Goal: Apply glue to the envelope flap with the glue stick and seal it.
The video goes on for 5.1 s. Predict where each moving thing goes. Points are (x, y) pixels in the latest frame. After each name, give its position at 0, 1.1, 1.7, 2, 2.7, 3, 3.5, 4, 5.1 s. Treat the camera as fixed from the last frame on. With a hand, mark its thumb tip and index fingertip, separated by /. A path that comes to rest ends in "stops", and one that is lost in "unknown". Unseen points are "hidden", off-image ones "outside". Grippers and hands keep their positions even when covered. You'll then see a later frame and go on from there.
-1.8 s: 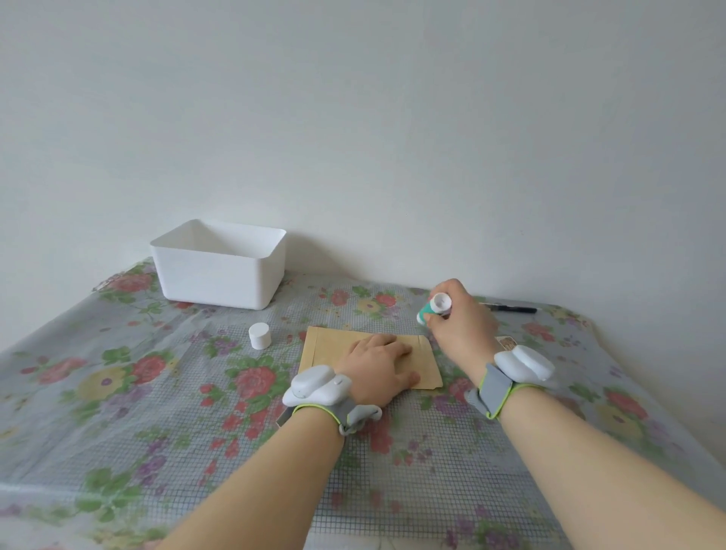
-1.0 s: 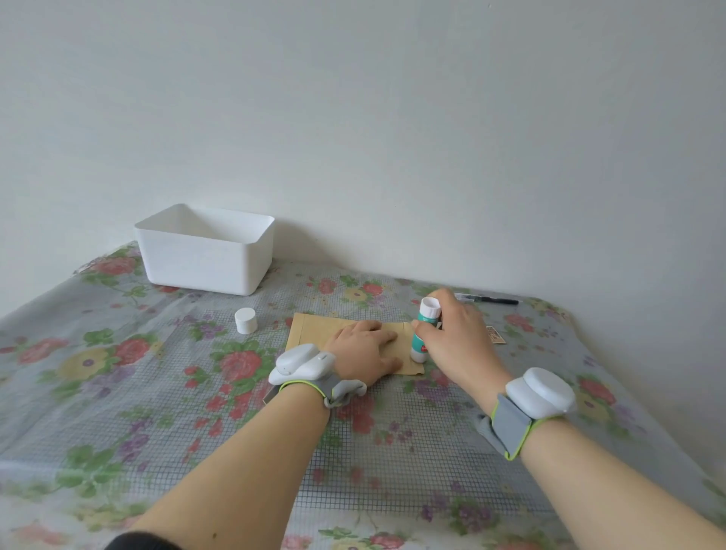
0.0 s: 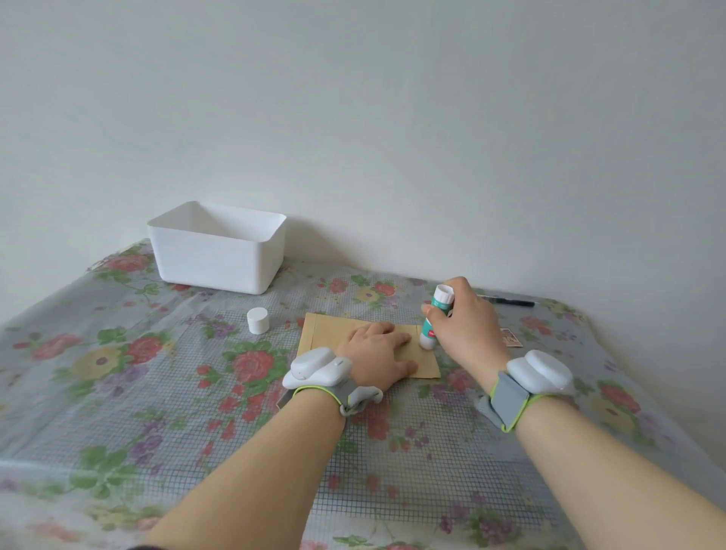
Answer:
green and white glue stick: (436, 318) (491, 305) (484, 313) (488, 312) (493, 327) stops
brown paper envelope: (368, 346) (368, 346) (368, 346) (368, 346) (368, 351) (373, 352) (408, 314) (411, 319) (419, 348)
left hand: (417, 358)/(409, 328) (417, 358)/(410, 329) (417, 358)/(410, 329) (418, 358)/(411, 330) (396, 347)/(379, 314) (389, 324)/(377, 310) (395, 267)/(389, 278) (405, 258)/(406, 261) (395, 271)/(408, 264)
right hand: (427, 300)/(440, 289) (469, 307)/(493, 293) (457, 321)/(472, 309) (457, 330)/(471, 312) (483, 356)/(479, 358) (460, 336)/(459, 347) (459, 256)/(448, 257) (440, 269)/(436, 263) (446, 283)/(440, 268)

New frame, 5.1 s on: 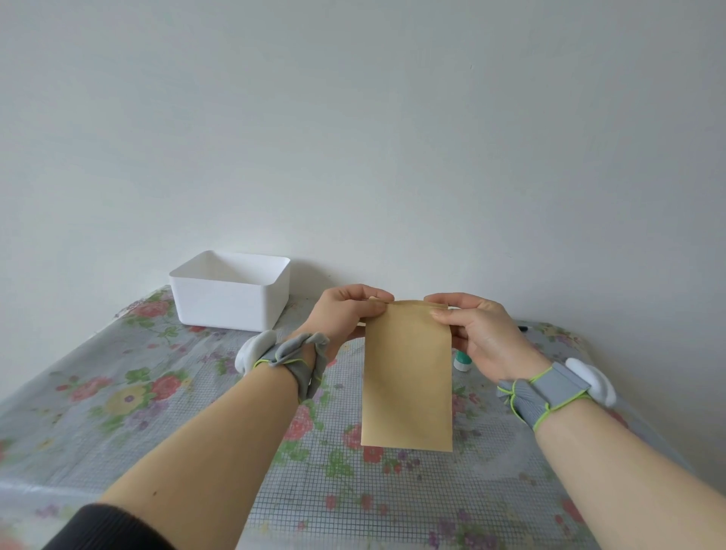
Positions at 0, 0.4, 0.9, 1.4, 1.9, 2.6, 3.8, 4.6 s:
brown paper envelope: (407, 375) (405, 375) (405, 368) (403, 362) (408, 368) (400, 324) (413, 331) (381, 382)
left hand: (383, 306)/(394, 300) (374, 306)/(386, 300) (402, 298)/(392, 288) (381, 288)/(385, 291) (378, 303)/(401, 300) (368, 278)/(381, 276) (361, 323)/(360, 323) (384, 396)/(366, 355)
right hand: (428, 315)/(422, 301) (431, 314)/(425, 306) (409, 295)/(414, 303) (437, 301)/(436, 302) (436, 299)/(433, 301) (394, 331)/(409, 294) (448, 311)/(450, 306) (522, 370)/(507, 366)

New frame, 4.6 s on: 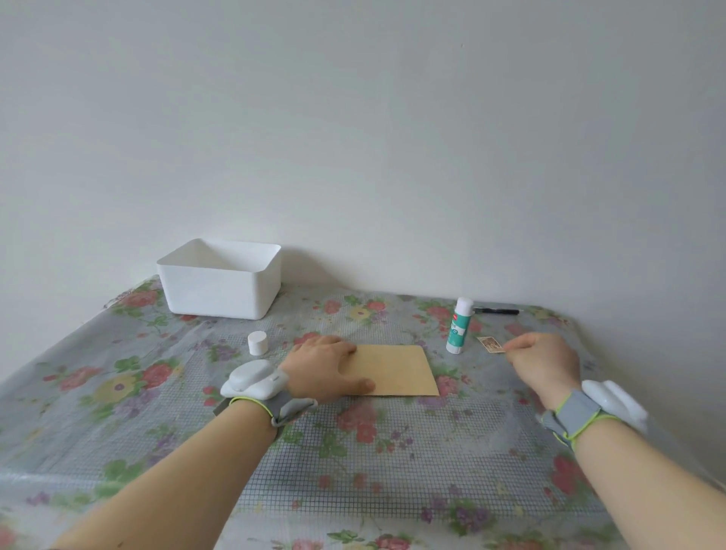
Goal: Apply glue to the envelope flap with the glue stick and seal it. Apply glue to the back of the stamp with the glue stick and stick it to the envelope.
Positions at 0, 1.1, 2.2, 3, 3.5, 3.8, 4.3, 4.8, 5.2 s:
green and white glue stick: (459, 325) (459, 325) (459, 325) (453, 312) (417, 308) (378, 327) (346, 339) (345, 338) (348, 329)
postage stamp: (491, 345) (499, 332) (385, 366) stops
left hand: (377, 379)/(358, 340) (357, 338)/(353, 332) (371, 345)/(366, 355) (368, 333)/(364, 330) (385, 367)/(376, 355) (388, 373)/(376, 354) (387, 373)/(375, 356) (387, 374)/(376, 356) (386, 372)/(376, 363)
right hand: (512, 351)/(497, 348) (504, 335)/(501, 316) (466, 344)/(474, 331) (446, 329)/(451, 322) (425, 311)/(429, 303) (396, 319)/(409, 325) (375, 339)/(393, 340) (372, 332)/(390, 333) (379, 326)/(399, 332)

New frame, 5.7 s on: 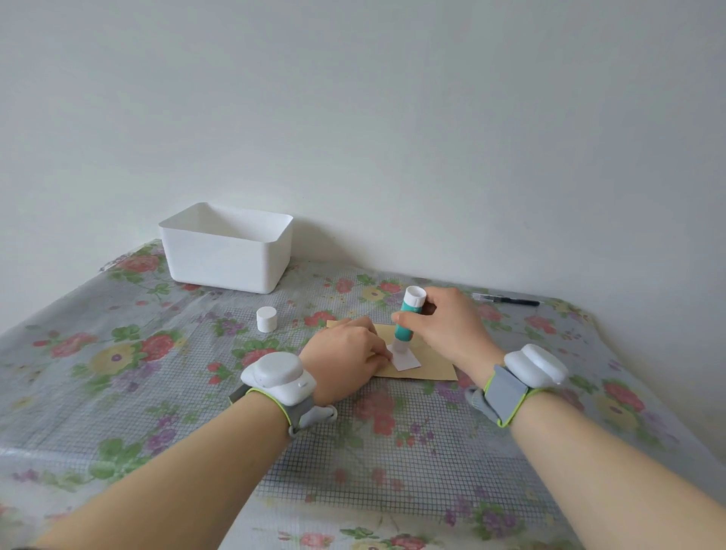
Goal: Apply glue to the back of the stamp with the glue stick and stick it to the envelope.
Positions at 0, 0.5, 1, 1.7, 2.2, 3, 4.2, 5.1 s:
green and white glue stick: (407, 318) (399, 316) (398, 318) (410, 309) (423, 327) (435, 330) (452, 328) (535, 313)
left hand: (388, 352)/(394, 350) (386, 354)/(396, 352) (387, 354)/(396, 352) (388, 354)/(396, 352) (389, 352)/(395, 353) (391, 350)/(393, 350) (385, 349)/(390, 351) (389, 335)/(401, 335)
right hand: (393, 311)/(413, 319) (384, 312)/(401, 313) (383, 316)/(400, 317) (397, 309)/(413, 309) (408, 319)/(431, 326) (417, 321)/(442, 329) (433, 311)/(455, 318) (483, 331)/(491, 310)

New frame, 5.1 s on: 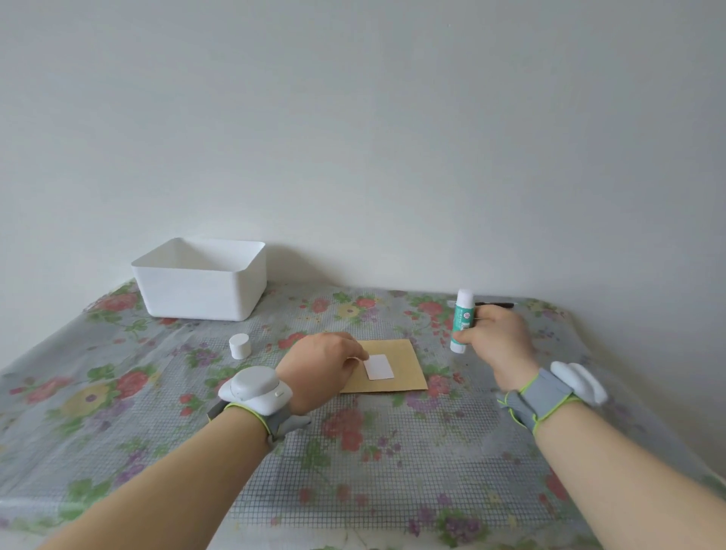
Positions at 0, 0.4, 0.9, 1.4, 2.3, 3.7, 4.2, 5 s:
postage stamp: (378, 366) (378, 366) (378, 366) (379, 372) (368, 345) (390, 330) (395, 332) (393, 341)
left hand: (357, 351)/(371, 349) (347, 341)/(344, 343) (278, 340)/(262, 316) (387, 387)/(375, 363) (354, 335)/(358, 339) (398, 350)/(393, 341) (372, 370)/(374, 346) (354, 367)/(355, 363)
right hand: (451, 338)/(456, 317) (453, 342)/(458, 324) (474, 344)/(473, 315) (514, 339)/(506, 329) (488, 326)/(477, 320) (393, 320)/(398, 319) (398, 321)/(402, 318) (399, 329)/(397, 322)

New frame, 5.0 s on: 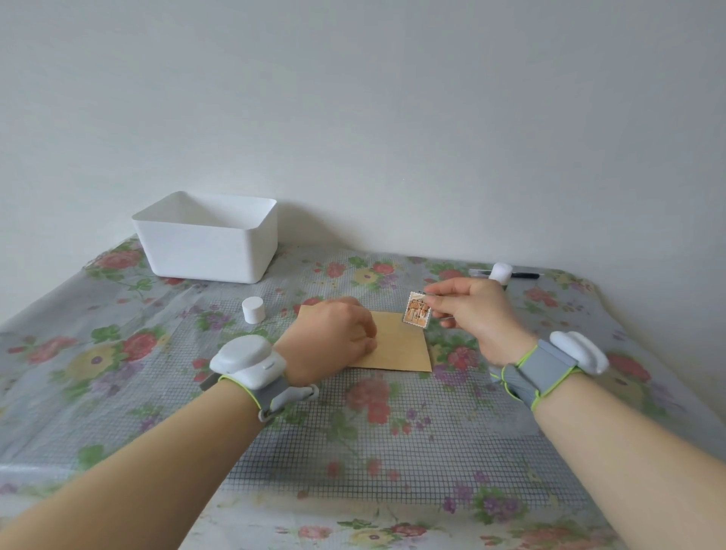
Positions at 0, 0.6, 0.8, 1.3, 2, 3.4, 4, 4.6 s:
postage stamp: (417, 310) (409, 317) (410, 320) (408, 323) stops
left hand: (378, 335)/(377, 331) (382, 320)/(395, 305) (383, 321)/(400, 308) (383, 323)/(406, 312) (384, 323)/(407, 314) (383, 324)/(404, 316) (405, 322)/(403, 306) (405, 321)/(402, 307)
right hand: (425, 297)/(423, 289) (412, 306)/(416, 302) (412, 309)/(417, 304) (411, 313)/(416, 309) (410, 315)/(414, 310) (414, 322)/(408, 304) (416, 318)/(405, 294) (415, 320)/(409, 303)

